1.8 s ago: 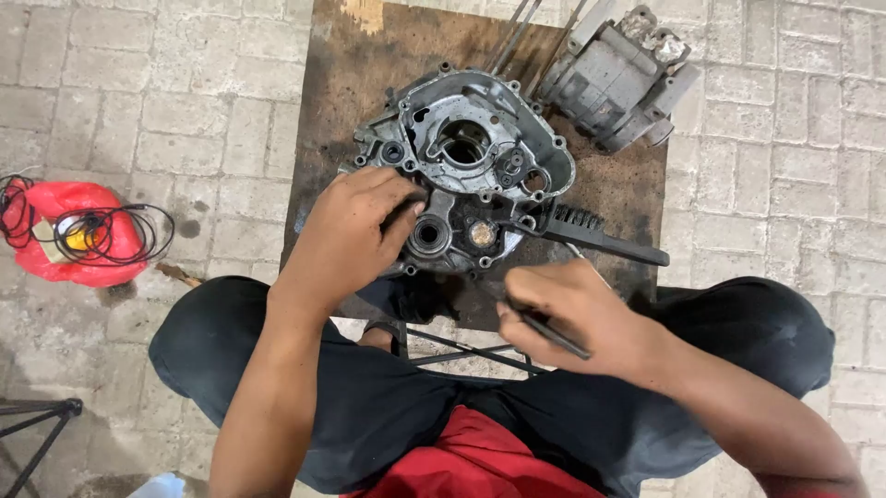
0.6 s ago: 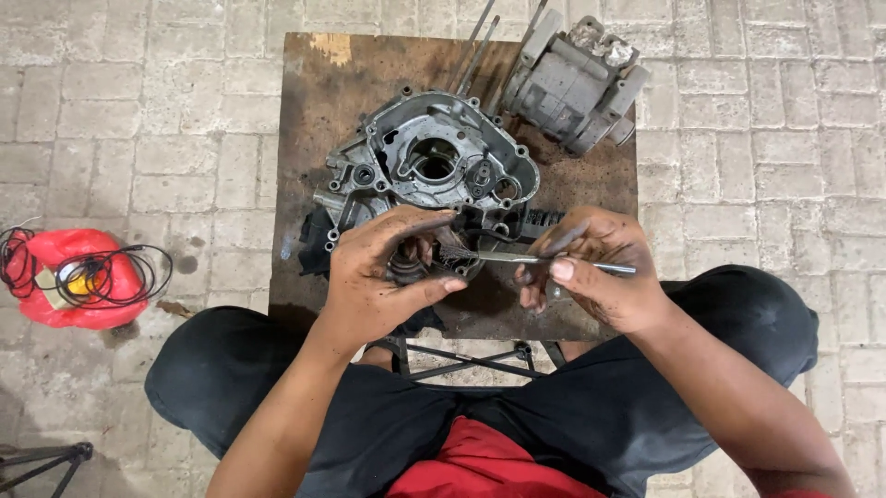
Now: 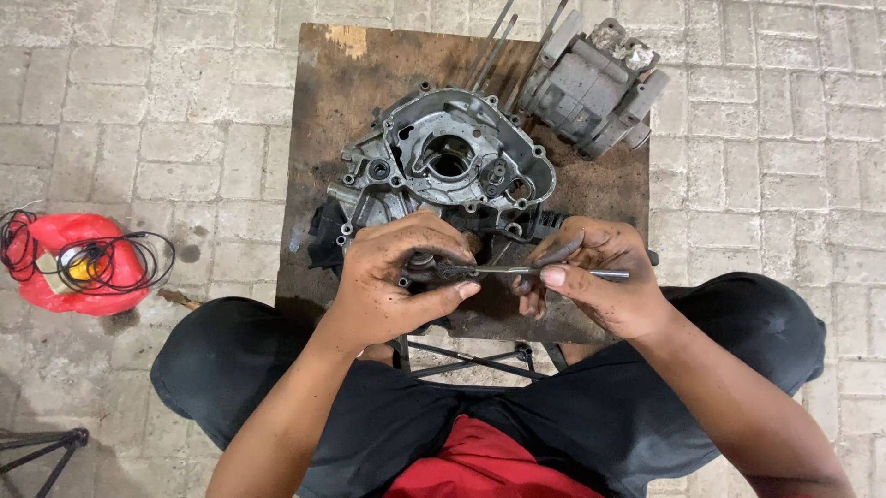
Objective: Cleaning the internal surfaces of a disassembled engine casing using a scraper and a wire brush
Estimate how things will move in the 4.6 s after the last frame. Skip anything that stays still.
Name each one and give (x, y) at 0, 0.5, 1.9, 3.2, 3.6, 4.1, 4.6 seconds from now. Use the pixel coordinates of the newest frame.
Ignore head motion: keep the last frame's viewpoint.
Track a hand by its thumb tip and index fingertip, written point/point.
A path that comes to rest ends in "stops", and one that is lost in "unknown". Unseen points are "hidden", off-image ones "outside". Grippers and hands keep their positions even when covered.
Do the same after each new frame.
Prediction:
thin metal scraper tool: (533, 271) (534, 270) (489, 310) (502, 306) (494, 311) (504, 306) (502, 306)
left hand: (479, 280)/(472, 261) (469, 272)/(474, 257) (427, 255)/(431, 243) (434, 257)/(434, 246) (430, 248)/(434, 248) (431, 251)/(430, 254) (429, 246)/(437, 244)
right hand: (544, 279)/(542, 274) (543, 275)/(549, 270) (486, 315)/(476, 317) (490, 321)/(474, 321) (485, 311)/(470, 316) (493, 310)/(484, 321) (487, 309)/(477, 317)

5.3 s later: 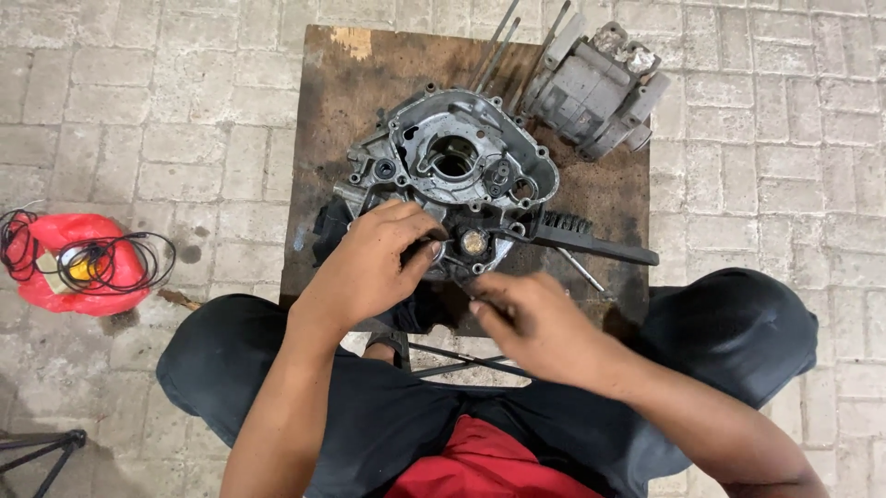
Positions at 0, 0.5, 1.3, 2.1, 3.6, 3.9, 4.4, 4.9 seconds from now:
thin metal scraper tool: (496, 310) (508, 305) (507, 306) (538, 323) (542, 308) (505, 312) (486, 328) (487, 332)
left hand: (436, 242)/(441, 242) (434, 242)/(442, 243) (432, 241)/(442, 244) (414, 217)/(419, 240) (432, 226)/(425, 230) (421, 222)/(423, 221) (420, 221)/(413, 221) (419, 226)/(410, 224)
right hand: (481, 318)/(471, 322) (498, 301)/(482, 310) (491, 307)/(488, 310) (534, 323)/(508, 320) (493, 311)/(500, 313) (473, 294)/(492, 311) (451, 310)/(479, 325) (451, 311)/(476, 326)

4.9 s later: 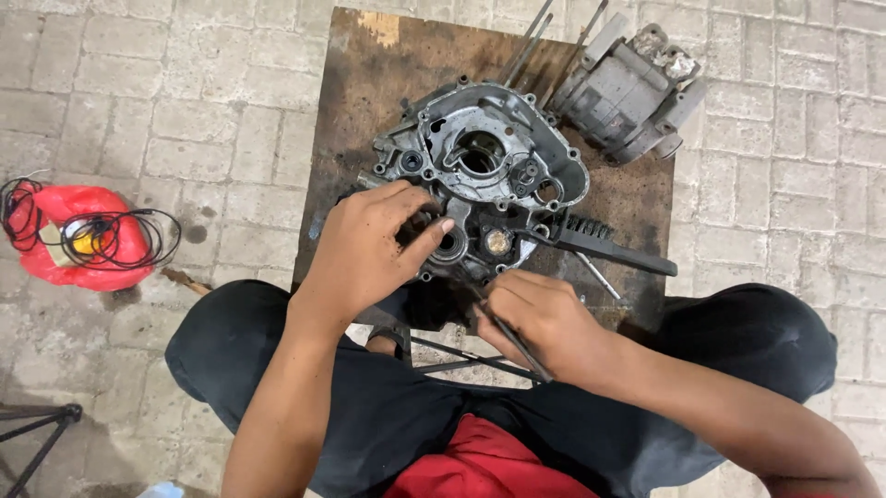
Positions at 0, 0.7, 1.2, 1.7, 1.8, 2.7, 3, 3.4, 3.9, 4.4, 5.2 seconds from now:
large black wire brush: (601, 245) (601, 245) (601, 245) (601, 245) (597, 238) (611, 234) (665, 255) (516, 317) (497, 307) (483, 299) (523, 315)
left hand: (447, 221)/(436, 218) (441, 213)/(438, 220) (442, 214)/(436, 219) (444, 221)/(438, 229) (444, 215)/(436, 226) (444, 259)/(436, 280) (410, 267)/(414, 273) (383, 291)/(378, 258) (387, 310)/(380, 246) (400, 328)/(386, 241) (399, 330)/(384, 242)
right hand: (473, 310)/(497, 326) (463, 313)/(473, 321) (476, 314)/(503, 329) (620, 226)/(617, 205) (607, 240)/(602, 219) (615, 255)/(626, 232) (656, 270)/(656, 267) (496, 325)/(547, 313) (484, 320)/(534, 316) (470, 316)/(518, 305) (512, 322)/(565, 336)

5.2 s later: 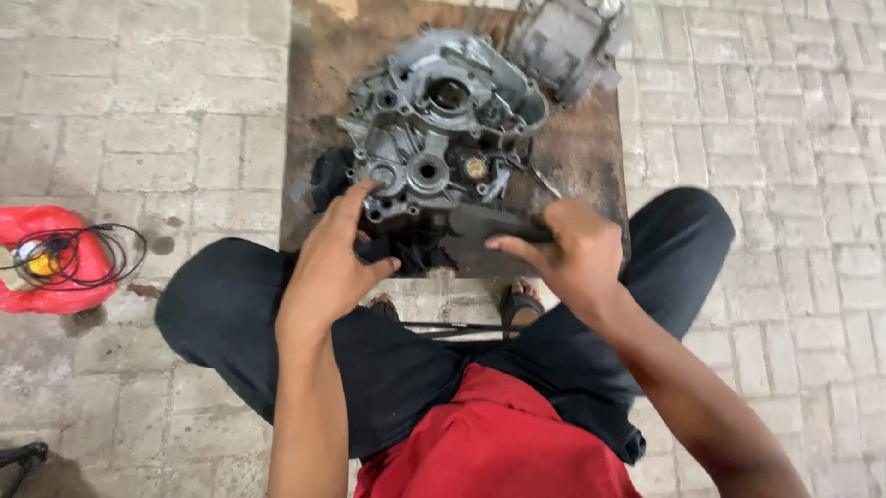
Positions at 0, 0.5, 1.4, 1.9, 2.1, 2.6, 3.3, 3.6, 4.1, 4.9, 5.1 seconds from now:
large black wire brush: (511, 227) (500, 230) (490, 223) (457, 229) (446, 228) (451, 225) (449, 221) (518, 256) (503, 254) (455, 195) (477, 231)
left hand: (396, 263)/(373, 179) (399, 262)/(378, 182) (394, 260)/(362, 176) (381, 245)/(352, 173) (385, 248)/(354, 172) (387, 249)/(353, 174) (386, 247)/(353, 174) (412, 231)/(363, 153) (434, 228)/(411, 164) (432, 234)/(410, 162) (431, 237)/(411, 161)
right hand: (501, 239)/(550, 243) (480, 246)/(535, 246) (476, 237)/(526, 236) (438, 246)/(481, 234) (431, 249)/(477, 235) (431, 244)/(476, 237) (431, 241)/(475, 230) (504, 263)/(534, 260) (495, 268)/(509, 243) (456, 228)/(472, 180) (477, 255)/(491, 212)

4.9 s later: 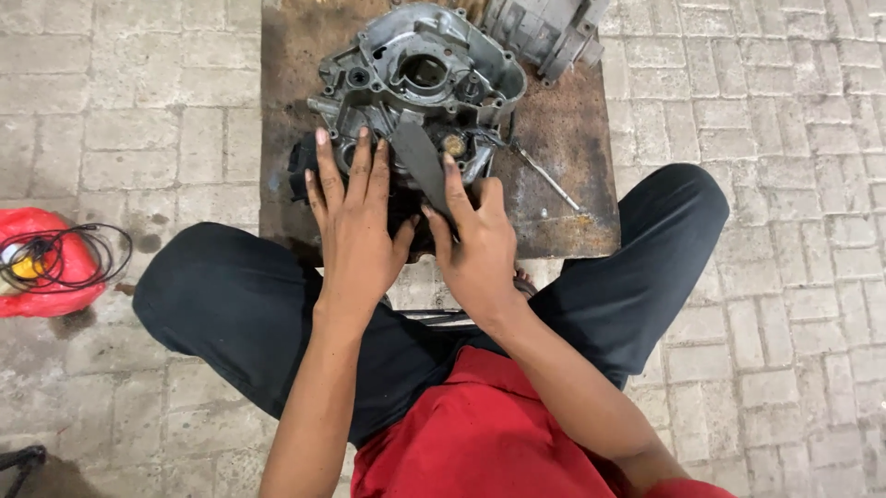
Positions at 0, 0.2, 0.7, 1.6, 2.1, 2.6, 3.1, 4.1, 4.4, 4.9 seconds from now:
large black wire brush: (431, 176) (457, 212) (461, 212) (458, 198) (456, 197) (464, 229) (506, 209) (459, 200) (468, 206) (447, 184)
left hand: (413, 218)/(384, 144) (412, 221)/(385, 143) (409, 225)/(386, 146) (408, 229)/(386, 149) (407, 232)/(387, 150) (403, 238)/(388, 152) (406, 234)/(387, 151) (413, 235)/(390, 150) (413, 237)/(390, 153) (418, 237)/(361, 134)
right hand: (436, 210)/(448, 159) (459, 237)/(470, 192) (465, 241)/(471, 198) (466, 219)/(457, 196) (463, 215)/(454, 194) (466, 255)/(463, 211) (487, 215)/(530, 190) (462, 227)/(465, 181) (469, 231)/(476, 185) (450, 220)/(460, 171)

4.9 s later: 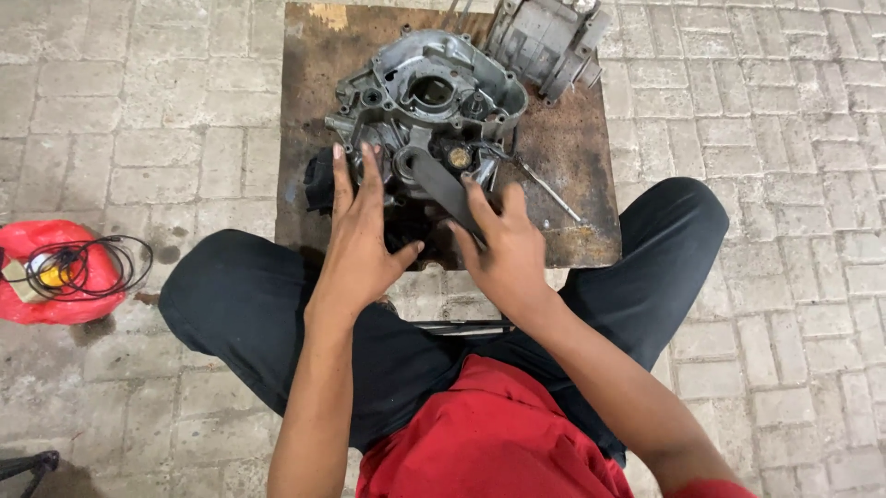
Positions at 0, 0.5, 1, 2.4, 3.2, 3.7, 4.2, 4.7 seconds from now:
large black wire brush: (450, 194) (412, 214) (403, 212) (456, 206) (442, 193) (442, 192) (492, 175) (422, 141)
left hand: (422, 244)/(371, 146) (424, 254)/(327, 140) (421, 253)/(322, 141) (421, 250)/(337, 142) (424, 250)/(346, 142) (424, 250)/(355, 146) (367, 128)/(357, 85) (359, 121)/(349, 97)
right hand: (453, 227)/(462, 181) (418, 237)/(412, 199) (420, 233)/(405, 197) (465, 230)/(467, 191) (456, 222)/(454, 178) (450, 218)/(454, 173) (490, 206)/(491, 156) (435, 160)/(400, 137)

